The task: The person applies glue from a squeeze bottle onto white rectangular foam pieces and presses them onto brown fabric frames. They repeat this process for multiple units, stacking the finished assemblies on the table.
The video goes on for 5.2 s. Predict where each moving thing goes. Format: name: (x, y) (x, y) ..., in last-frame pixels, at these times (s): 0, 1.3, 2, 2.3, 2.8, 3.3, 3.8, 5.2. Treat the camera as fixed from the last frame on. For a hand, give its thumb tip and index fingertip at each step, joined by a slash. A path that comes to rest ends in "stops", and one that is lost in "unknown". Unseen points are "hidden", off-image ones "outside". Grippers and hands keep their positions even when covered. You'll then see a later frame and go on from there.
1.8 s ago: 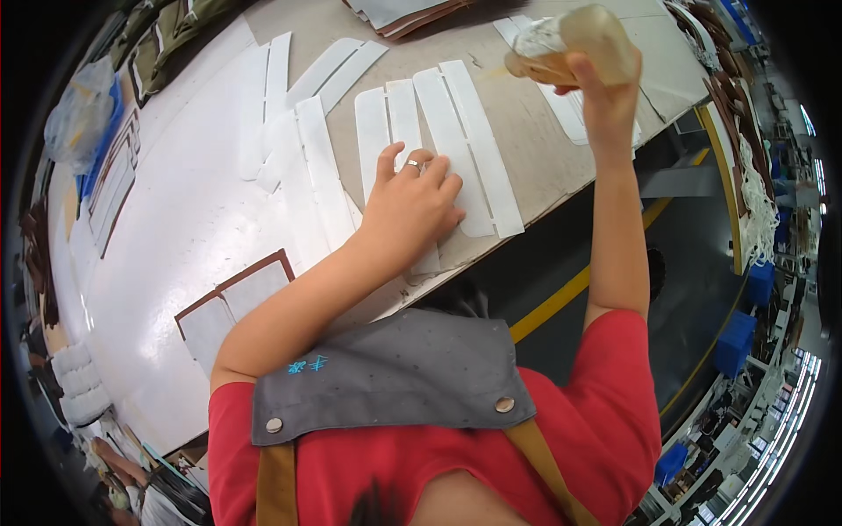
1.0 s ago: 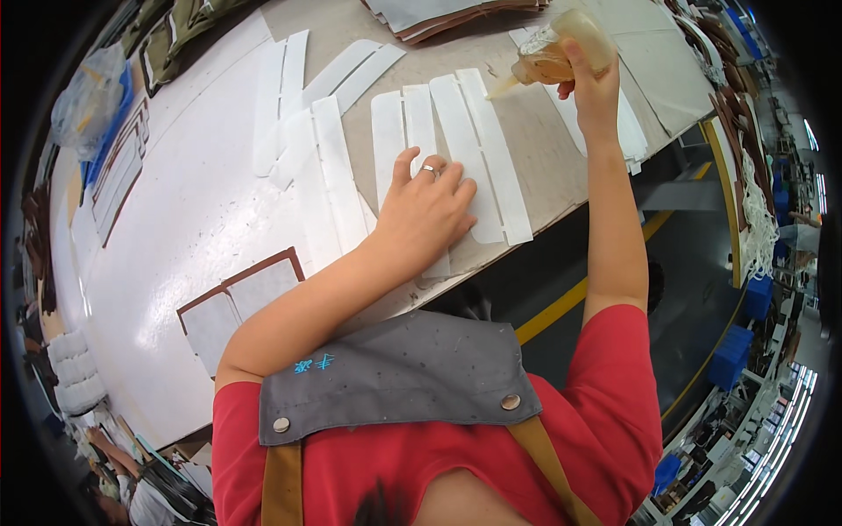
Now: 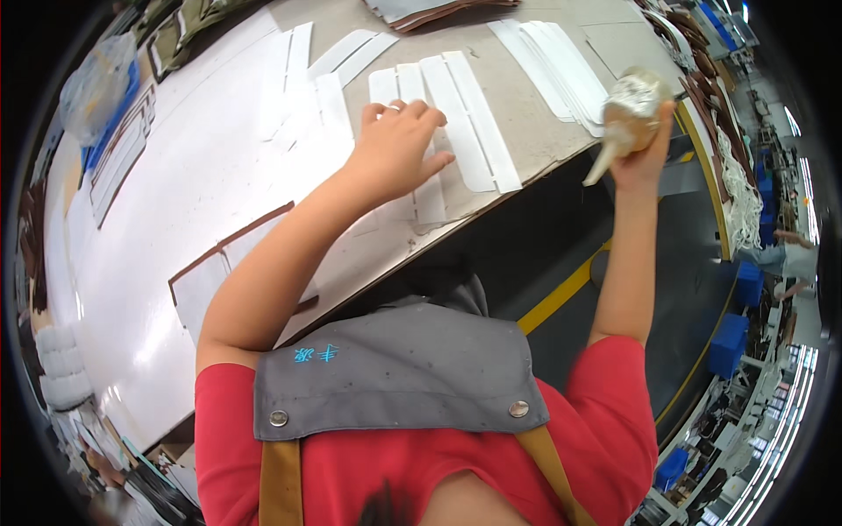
glue squeeze bottle: (630, 116) (542, 121) stops
white slotted foam strip: (407, 138) (216, 156) (221, 267) (237, 278) stops
brown fabric panel with grey lining: (224, 270) (224, 270) (224, 270) (224, 270) (224, 270) (224, 270) (224, 270) (227, 293)
left hand: (443, 152)/(438, 124) (149, 204)/(157, 195) (187, 317)/(177, 319) (207, 327)/(199, 314) (201, 338)/(195, 316) (203, 338)/(197, 312) (203, 338)/(198, 313) (241, 311)/(237, 285)
right hand: (667, 108)/(631, 83) (349, 107)/(362, 91) (304, 234)/(308, 200) (322, 252)/(312, 241) (310, 259)/(291, 248) (308, 254)/(290, 243) (306, 255)/(289, 238) (253, 263)/(237, 245)

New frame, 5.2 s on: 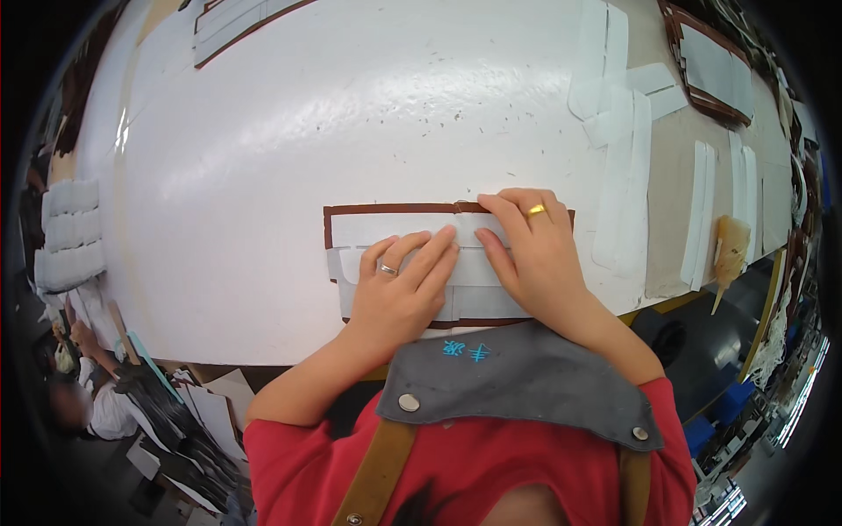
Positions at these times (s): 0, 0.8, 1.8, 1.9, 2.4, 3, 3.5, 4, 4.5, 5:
white slotted foam strip: (458, 247) (446, 251) (455, 249) (451, 248) (450, 247) (446, 248) (453, 246) (447, 248) (429, 242) (225, 39)
brown fabric panel with grey lining: (457, 266) (450, 265) (454, 265) (451, 265) (451, 263) (449, 264) (452, 264) (451, 265) (434, 256) (240, 55)
left hand: (428, 274)/(449, 247) (416, 279)/(436, 246) (358, 275)/(360, 237) (357, 275)/(356, 238) (428, 273)/(440, 250) (422, 275)/(429, 243) (419, 271)/(435, 235) (407, 282)/(427, 239) (318, 241)/(301, 209) (192, 96)/(188, 89)
right hand: (491, 237)/(487, 209) (484, 218)/(484, 213) (492, 222)/(485, 198) (479, 220)/(476, 202) (473, 223)/(478, 210) (463, 236)/(470, 214) (524, 264)/(504, 232) (510, 264)/(465, 234) (477, 201)/(481, 191) (377, 1)/outside

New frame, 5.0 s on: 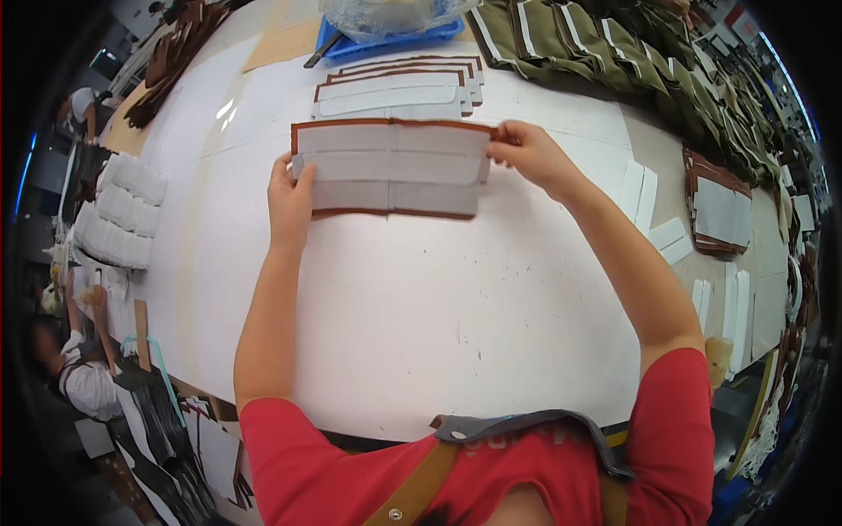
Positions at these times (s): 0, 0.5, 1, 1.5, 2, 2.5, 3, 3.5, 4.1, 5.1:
white slotted foam strip: (392, 153) (380, 103) (381, 104) (384, 103) (386, 102) (374, 102) stops
brown fabric panel with grey lining: (391, 167) (379, 116) (379, 116) (381, 115) (383, 114) (376, 116) stops
stack of brown fabric panels: hidden hidden hidden hidden hidden hidden hidden hidden (715, 194) (492, 345)
left hand: (310, 165)/(305, 154) (312, 116)/(307, 103) (318, 114)/(315, 106) (386, 126)/(384, 110) (388, 127)/(387, 109) (351, 111)/(363, 100) (463, 232)/(480, 229) (540, 329)/(558, 324) (537, 332)/(549, 322) (409, 335)/(453, 306)
right hand: (488, 151)/(488, 148) (455, 90)/(466, 77) (457, 90)/(461, 78) (455, 76)/(450, 72) (464, 73)/(459, 69) (718, 223)/(719, 216) (722, 305)/(719, 299) (710, 239)/(709, 216) (725, 225)/(725, 209) (530, 366)/(517, 344)

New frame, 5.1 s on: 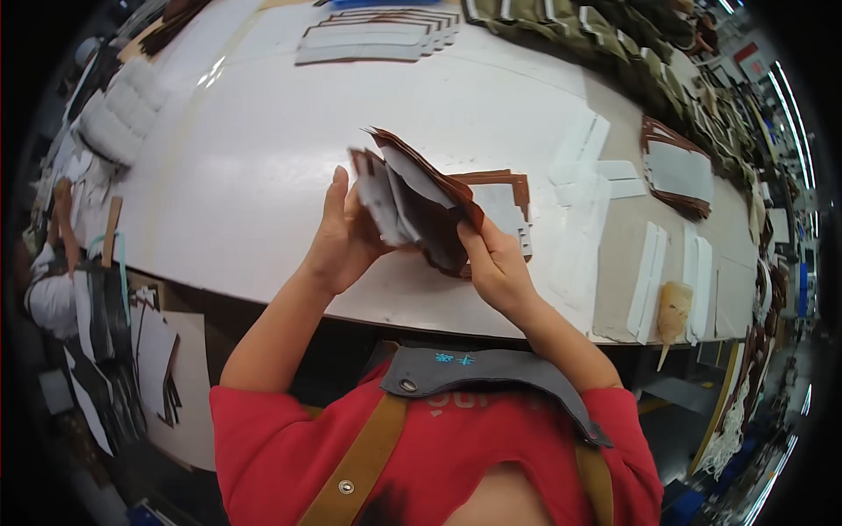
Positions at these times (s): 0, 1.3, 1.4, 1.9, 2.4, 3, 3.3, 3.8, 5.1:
white slotted foam strip: (574, 243) (574, 243) (574, 243) (574, 243) (574, 243) (576, 240) (554, 126) (459, 175) (423, 270)
stack of brown fabric panels: (428, 204) (414, 250) (397, 263) (398, 259) (417, 268) stops
brown fabric panel with grey lining: hidden hidden (391, 255) (397, 253) (416, 265) stops
left hand: (350, 170)/(396, 172) (333, 226)/(327, 216) (326, 232)/(327, 205) (303, 209)/(307, 189) (411, 287)/(425, 244) (376, 260)/(384, 237) (410, 253)/(432, 248) (371, 218)/(370, 204) (337, 273)/(341, 246)
right hand: (464, 226)/(453, 210) (464, 279)/(459, 260) (400, 332)/(396, 300) (441, 300)/(437, 267) (584, 195)/(589, 190) (592, 169)/(597, 170) (626, 121)/(623, 109) (607, 191)/(588, 169) (502, 275)/(495, 259)

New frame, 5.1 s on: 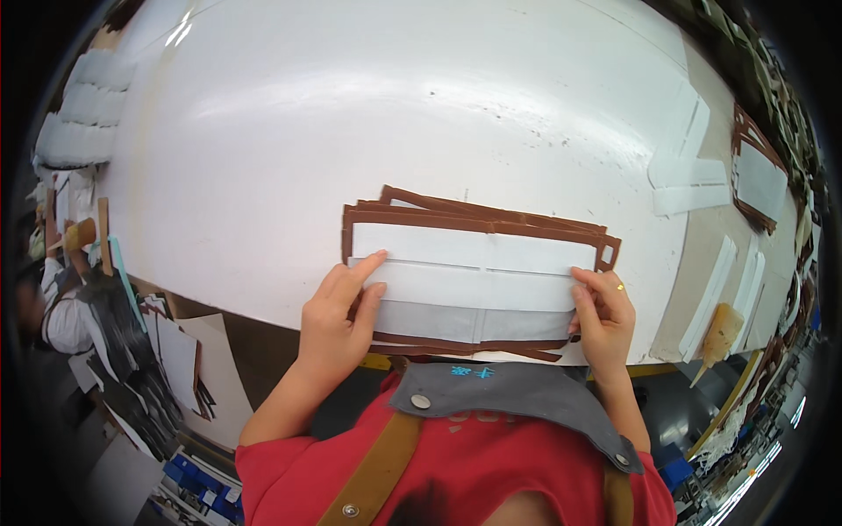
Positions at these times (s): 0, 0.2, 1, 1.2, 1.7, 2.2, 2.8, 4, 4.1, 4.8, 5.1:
white slotted foam strip: (483, 268) (483, 269) (481, 271) (490, 269) (488, 269) (485, 268) (489, 270) (490, 256) (495, 255) outside outside
brown fabric panel with grey lining: (482, 284) (482, 284) (482, 284) (482, 284) (483, 286) (482, 286) (484, 287) (485, 272) (489, 272) outside outside
left hand: (377, 288)/(382, 254) (379, 288)/(383, 253) (363, 281)/(377, 254) (373, 280)/(381, 251) (388, 265)/(382, 206) (419, 283)/(420, 229) (410, 281)/(406, 230) (343, 228)/(330, 185) (349, 237)/(331, 185) outside outside
right hand: (577, 291)/(573, 272) (578, 293)/(574, 275) (570, 295)/(571, 265) (598, 273)/(599, 251) (562, 258)/(568, 215) (511, 248)/(511, 228) (510, 240)/(512, 236) (540, 288)/(556, 239) (560, 282)/(578, 232) outside outside

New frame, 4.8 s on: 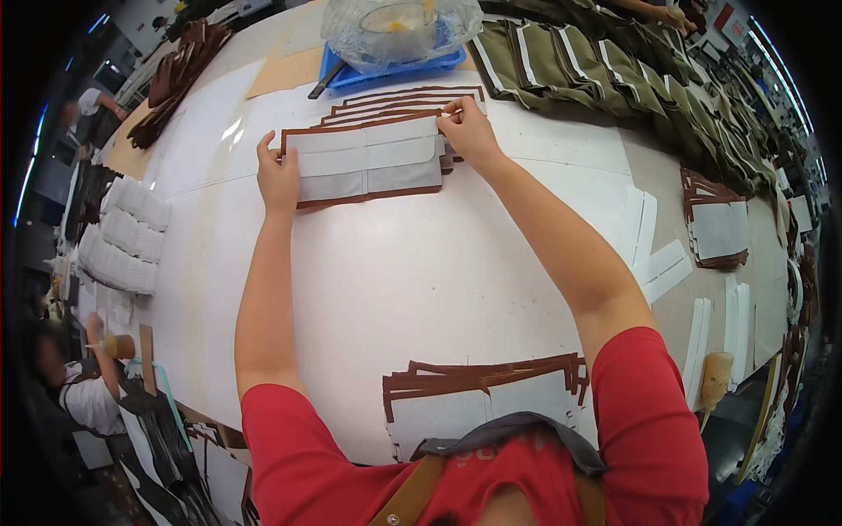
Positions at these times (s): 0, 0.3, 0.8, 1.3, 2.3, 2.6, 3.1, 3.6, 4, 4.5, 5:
white slotted foam strip: (364, 147) (373, 146) (373, 144) (389, 140) (374, 148) (374, 148) (374, 148) hidden hidden hidden hidden
white slotted foam strip: (696, 350) (696, 350) (696, 350) (696, 350) (686, 361) (683, 362) (607, 333) (495, 388) (486, 405) stops
left hand: (293, 149)/(273, 135) (303, 151)/(285, 136) (307, 144)/(303, 138) (394, 167)/(386, 149) (465, 194)/(476, 175) (495, 288)/(513, 270) (504, 383)/(500, 355) (414, 420)/(404, 411) (416, 442)/(409, 426) (417, 439)/(412, 415) (410, 438)/(408, 416)
right hand: (440, 122)/(449, 115) (444, 125)/(455, 112) (442, 125)/(442, 123) (447, 161)/(445, 156) (688, 320)/(690, 318) (690, 300)/(692, 298) (669, 346)/(662, 337) (585, 385)/(597, 357) (564, 410)/(566, 390) (564, 409)/(558, 392) (561, 409)/(556, 385)

